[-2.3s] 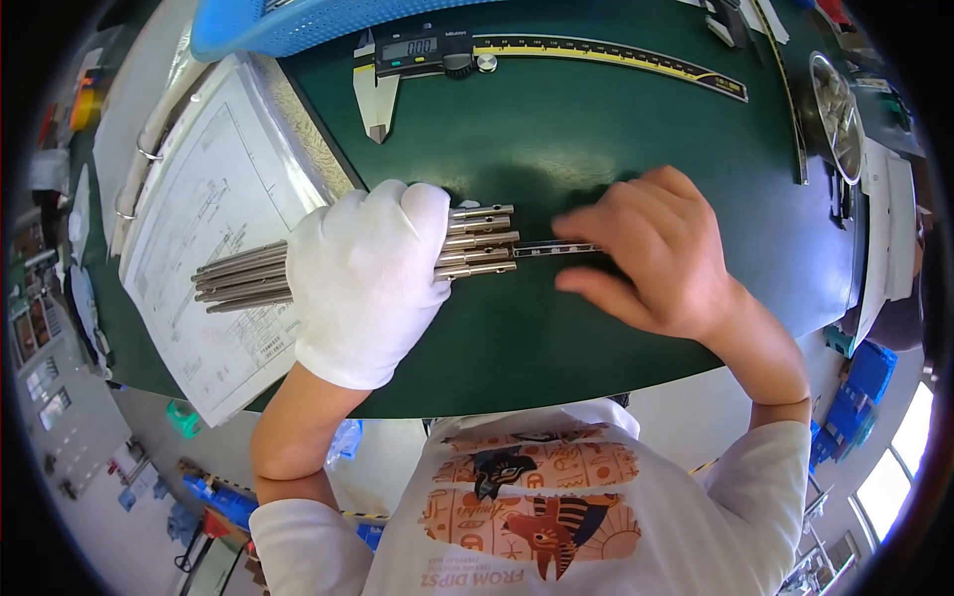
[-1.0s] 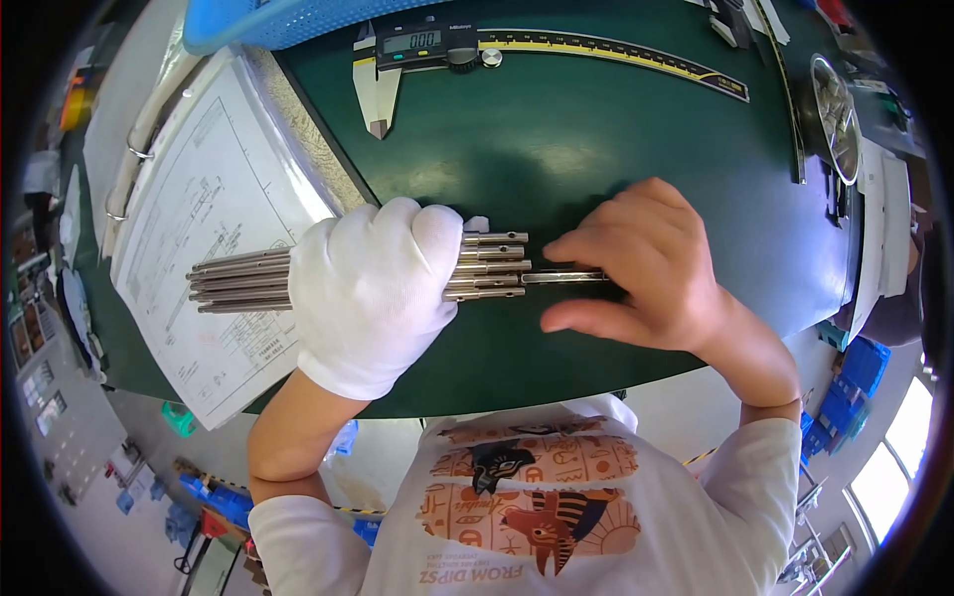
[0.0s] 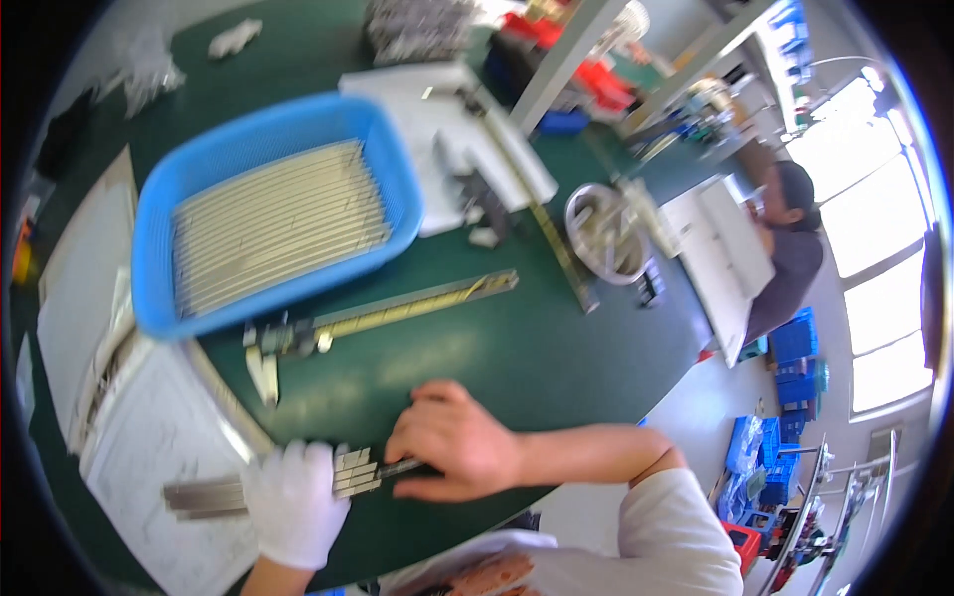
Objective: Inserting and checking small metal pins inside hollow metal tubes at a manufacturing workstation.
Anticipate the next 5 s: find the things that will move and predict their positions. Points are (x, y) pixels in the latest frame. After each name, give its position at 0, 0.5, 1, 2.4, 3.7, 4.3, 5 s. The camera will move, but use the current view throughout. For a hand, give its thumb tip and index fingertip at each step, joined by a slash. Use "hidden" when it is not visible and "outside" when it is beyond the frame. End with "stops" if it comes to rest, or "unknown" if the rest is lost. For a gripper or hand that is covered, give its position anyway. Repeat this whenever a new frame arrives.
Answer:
bundle of steel tubes: (271, 487) (279, 482) (292, 474) (292, 483) stops
black-handled pin gauge: (405, 465) (411, 462) (436, 444) (433, 453) (438, 461) (439, 471) (442, 470)
left hand: (338, 459)/(321, 462) (338, 463)/(328, 464) (343, 454)/(337, 444) (340, 466)/(333, 451) (338, 469)/(334, 452) stops
right hand: (401, 486)/(398, 461) (405, 478)/(403, 460) (423, 454)/(421, 435) (428, 464)/(421, 446) (439, 474)/(444, 459) (427, 484)/(430, 464) (428, 482)/(431, 463)

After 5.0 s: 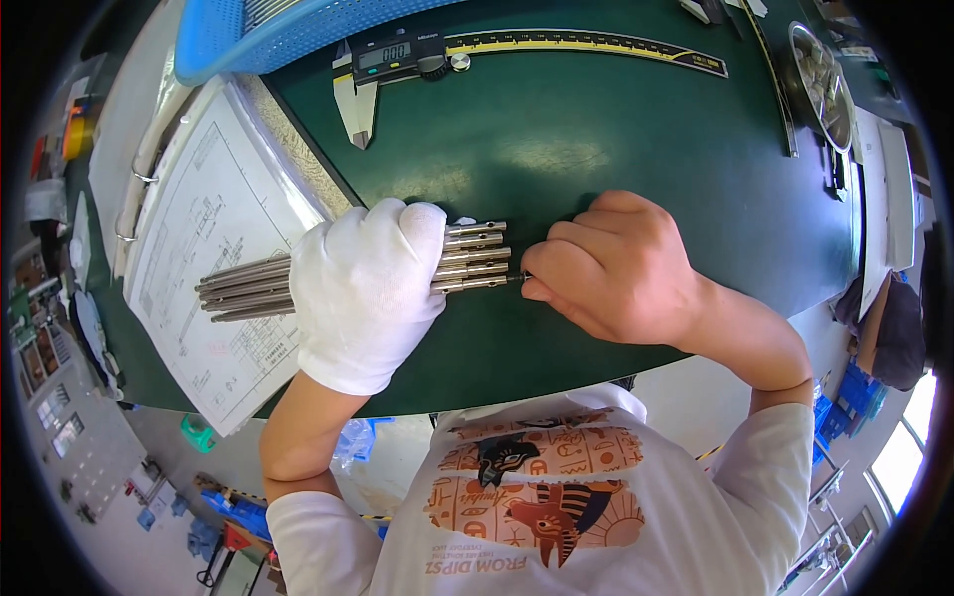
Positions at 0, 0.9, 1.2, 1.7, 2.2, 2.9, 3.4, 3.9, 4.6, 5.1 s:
bundle of steel tubes: (353, 273) (353, 277) (353, 278) (357, 273) (357, 272) (359, 274) (359, 272) (363, 264) (367, 253) (366, 243)
black-handled pin gauge: (558, 277) (564, 272) (564, 274) (568, 272) (567, 273) (572, 272) (574, 268) (574, 262) (575, 258) (586, 231)
right hand: (533, 289)/(546, 263) (566, 285)/(592, 259) (565, 287)/(590, 256) (570, 285)/(592, 255) (570, 280)/(599, 258) (572, 285)/(591, 256) (573, 274)/(593, 256) (571, 274)/(584, 259) (564, 268)/(566, 248) (579, 238)/(586, 219)

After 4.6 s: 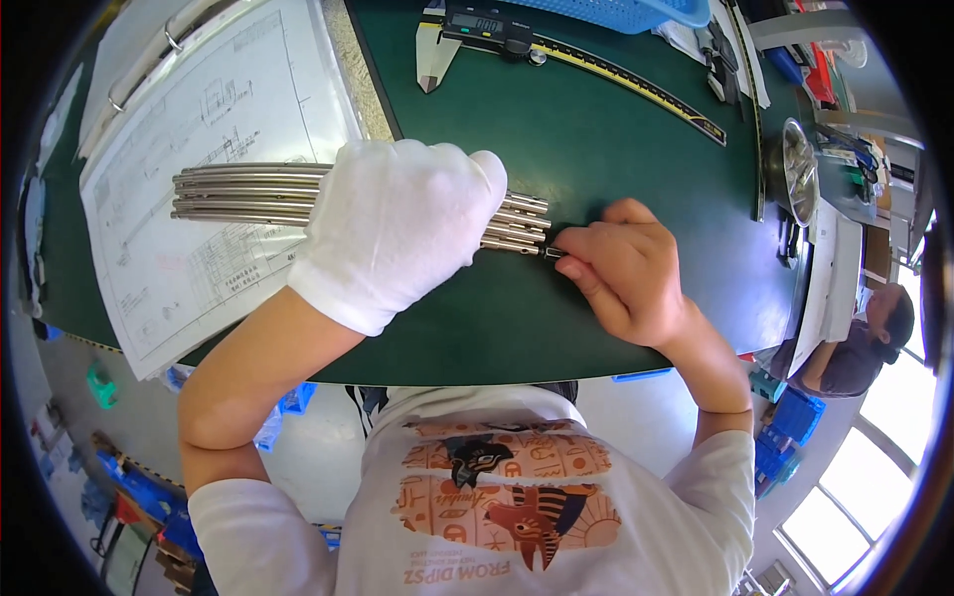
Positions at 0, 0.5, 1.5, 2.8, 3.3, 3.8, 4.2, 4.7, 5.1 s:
black-handled pin gauge: (568, 256) (588, 232) (571, 251) (583, 240) (583, 237) (586, 232) (583, 241) (596, 242) (587, 251)
left hand: (438, 203)/(448, 186) (463, 201)/(454, 181) (452, 195)/(447, 193) (473, 248)/(472, 207) (476, 248)/(461, 219) (478, 242)/(462, 218) (485, 251)/(459, 235) (484, 253)/(462, 237) (474, 263)/(456, 247)
right hand: (555, 264)/(562, 246) (579, 237)/(592, 220) (564, 255)/(558, 253) (578, 232)/(578, 249) (571, 250)/(574, 239) (571, 241)/(591, 227) (562, 250)/(578, 226) (570, 248)/(582, 226) (565, 259)/(584, 242)

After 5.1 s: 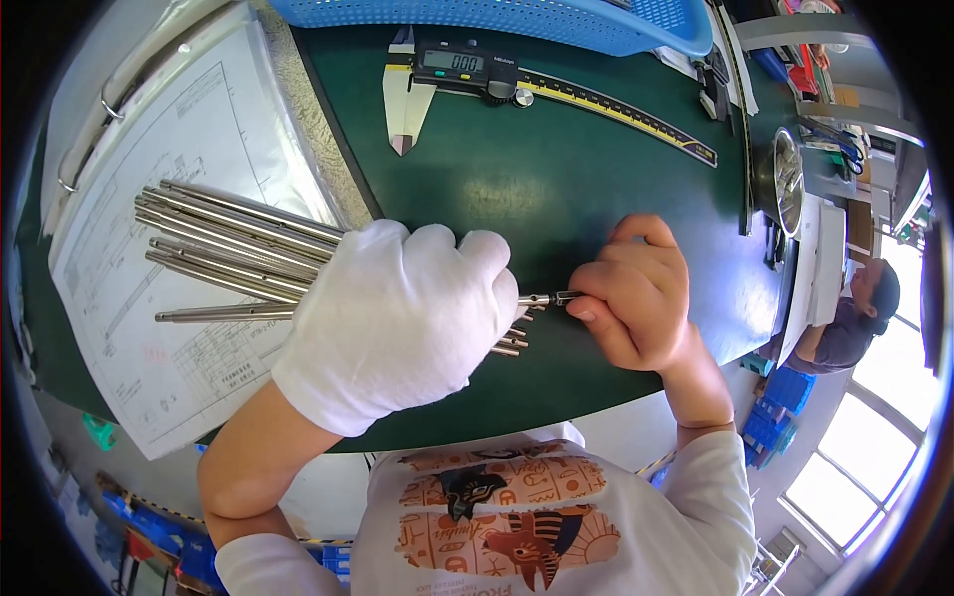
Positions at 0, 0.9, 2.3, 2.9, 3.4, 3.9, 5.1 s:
bundle of steel tubes: (340, 283) (345, 275) (341, 273) (341, 268) (344, 276) (348, 272) (377, 225)
black-handled pin gauge: (581, 297) (577, 291) (562, 286) (566, 280) (574, 274) (571, 277) (591, 239)
left hand: (468, 316)/(449, 306) (459, 297)/(443, 290) (461, 289)/(442, 291) (465, 288)/(442, 288) (463, 295)/(447, 282) (474, 294)/(447, 288) (505, 265)/(478, 267)
right hand: (560, 306)/(578, 288) (560, 289)/(562, 276) (547, 295)/(540, 293) (557, 289)/(549, 293) (558, 285)/(561, 271) (553, 290)/(561, 271) (580, 247)/(589, 247)

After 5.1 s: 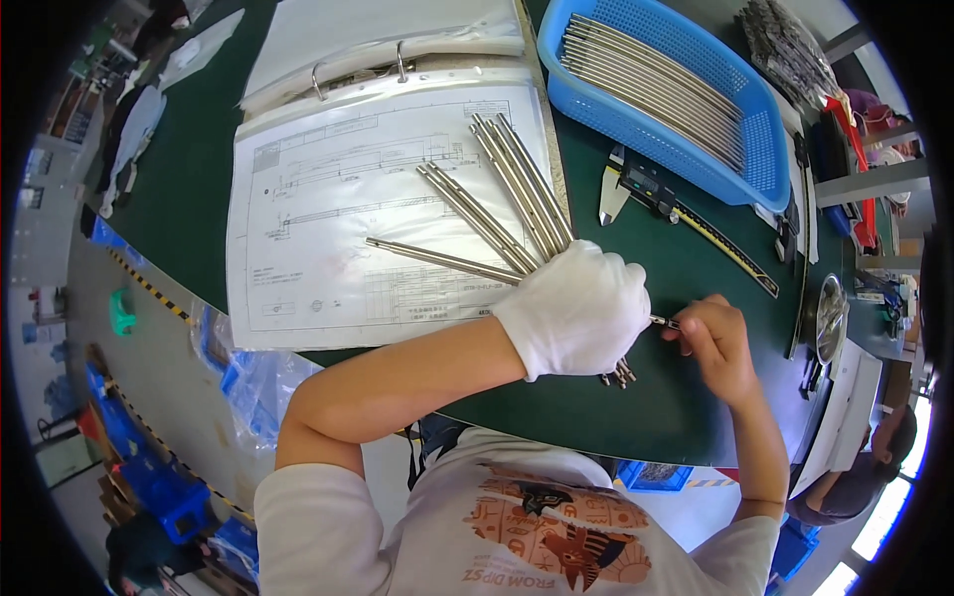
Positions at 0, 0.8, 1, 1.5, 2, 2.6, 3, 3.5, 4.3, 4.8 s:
bundle of steel tubes: (549, 265) (547, 265) (546, 265) (524, 273) (544, 276) (574, 291) (580, 284) (577, 280) (573, 288) (543, 276)
black-handled pin gauge: (680, 326) (678, 325) (686, 328) (672, 331) (682, 335) (707, 351) (719, 333) (721, 317) (720, 317) (705, 308)
left hand: (625, 322)/(606, 318) (630, 321)/(607, 316) (632, 321)/(606, 318) (622, 333)/(595, 322) (632, 328)/(606, 322) (645, 349)/(623, 339) (650, 343)/(628, 330) (653, 344)/(628, 331) (655, 348)/(624, 338) (609, 379)/(612, 335)
right hand: (672, 330)/(676, 333) (664, 329)/(677, 312) (665, 332)/(675, 314) (654, 335)/(668, 322) (667, 346)/(674, 326) (682, 358)/(699, 350) (701, 327)/(713, 320) (707, 312)/(711, 300) (706, 310)/(711, 300) (691, 302)/(698, 296)

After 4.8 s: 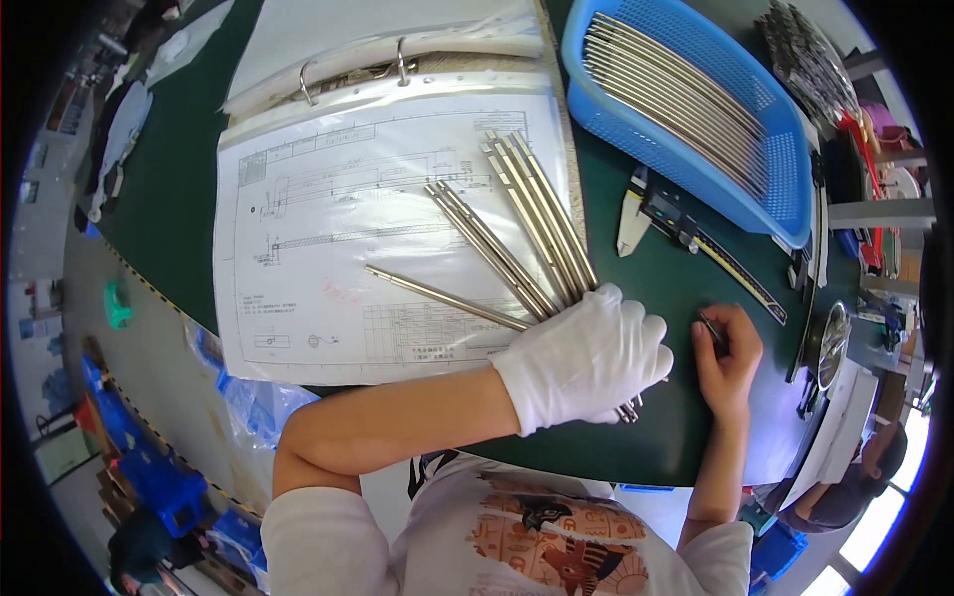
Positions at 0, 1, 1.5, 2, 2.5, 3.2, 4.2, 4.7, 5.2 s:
bundle of steel tubes: (552, 292) (355, 52) (378, 138) (507, 264) (526, 277) (530, 280) (535, 275) (537, 276) (529, 275)
black-handled pin gauge: (713, 331) (691, 312) (698, 324) (665, 375) (664, 374) (660, 379) (669, 354) (670, 358) (662, 355)
left hand: (613, 400)/(619, 358) outside (326, 21)/(356, 82) (475, 153)/(479, 224) (510, 181)/(485, 242) (493, 162)/(508, 223) (497, 174)/(505, 223) (503, 171)/(521, 217) (499, 174)/(497, 230)
right hand: (699, 323)/(707, 318) (678, 309)/(687, 300) (689, 326)/(698, 312) (649, 374)/(671, 370) (643, 370)/(666, 359) (638, 376)/(658, 368) (660, 363)/(676, 358) (664, 364)/(682, 356) (652, 364)/(673, 357)

